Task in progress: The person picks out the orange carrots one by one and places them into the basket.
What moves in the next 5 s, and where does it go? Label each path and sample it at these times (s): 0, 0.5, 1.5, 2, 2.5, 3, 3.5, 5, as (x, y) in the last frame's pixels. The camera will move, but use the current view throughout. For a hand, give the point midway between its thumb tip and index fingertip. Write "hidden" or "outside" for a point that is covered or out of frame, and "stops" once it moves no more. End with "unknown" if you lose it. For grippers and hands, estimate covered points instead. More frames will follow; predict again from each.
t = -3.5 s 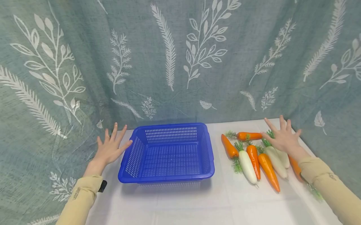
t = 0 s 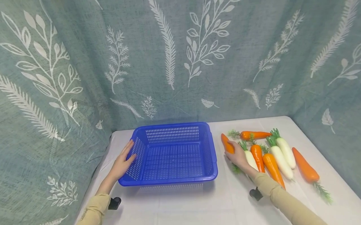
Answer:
orange carrot with green top: (228, 145) (228, 145) (228, 145) (231, 142) (232, 136) (229, 136) (221, 134) (191, 146)
right hand: (219, 145) (219, 145) (220, 145) (221, 141) (222, 136) (220, 135) (211, 134) (182, 143)

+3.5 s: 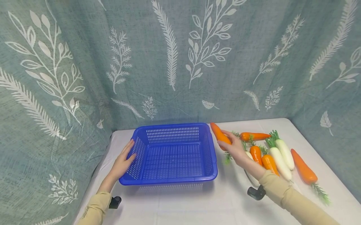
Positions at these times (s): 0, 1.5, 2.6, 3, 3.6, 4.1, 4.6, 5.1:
orange carrot with green top: (221, 135) (191, 145) (174, 158) (173, 161) (173, 162) (170, 168) (169, 170) (169, 172)
right hand: (211, 135) (182, 143) (166, 156) (165, 160) (168, 162) (168, 166) stops

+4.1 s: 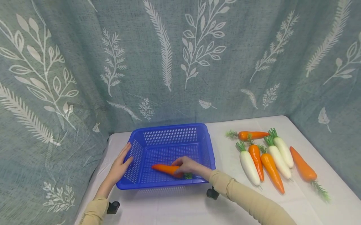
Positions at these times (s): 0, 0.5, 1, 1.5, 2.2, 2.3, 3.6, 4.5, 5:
right hand: (167, 168) (166, 170) (166, 171) (166, 170) (168, 166) (168, 166) (178, 158) (195, 144) (213, 143)

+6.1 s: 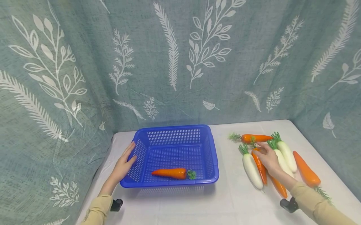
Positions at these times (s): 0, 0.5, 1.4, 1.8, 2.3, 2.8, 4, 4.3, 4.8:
glossy orange carrot with green top: (259, 164) (259, 163) (256, 159) (256, 159) (256, 160) (255, 160) (258, 157) (257, 156) (258, 153)
right hand: (247, 145) (247, 147) (240, 147) (239, 148) (239, 148) (239, 148) (243, 143) (243, 142) (243, 138)

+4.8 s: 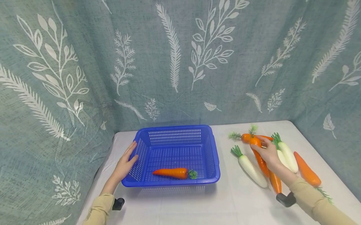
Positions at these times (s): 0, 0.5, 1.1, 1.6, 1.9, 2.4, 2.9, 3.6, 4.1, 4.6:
glossy orange carrot with green top: (259, 156) (253, 155) (244, 152) (235, 152) (229, 152) (217, 151) (206, 150) (192, 150) (186, 154) (180, 161)
right hand: (245, 140) (240, 139) (231, 136) (224, 135) (218, 134) (206, 134) (197, 134) (185, 133) (179, 138) (168, 148)

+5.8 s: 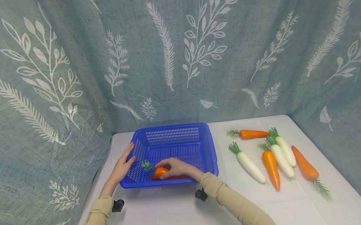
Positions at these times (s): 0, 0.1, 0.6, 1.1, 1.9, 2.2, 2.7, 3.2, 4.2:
right hand: (152, 171) (152, 171) (153, 171) (153, 169) (152, 166) (152, 164) (156, 163) (163, 162) (184, 153)

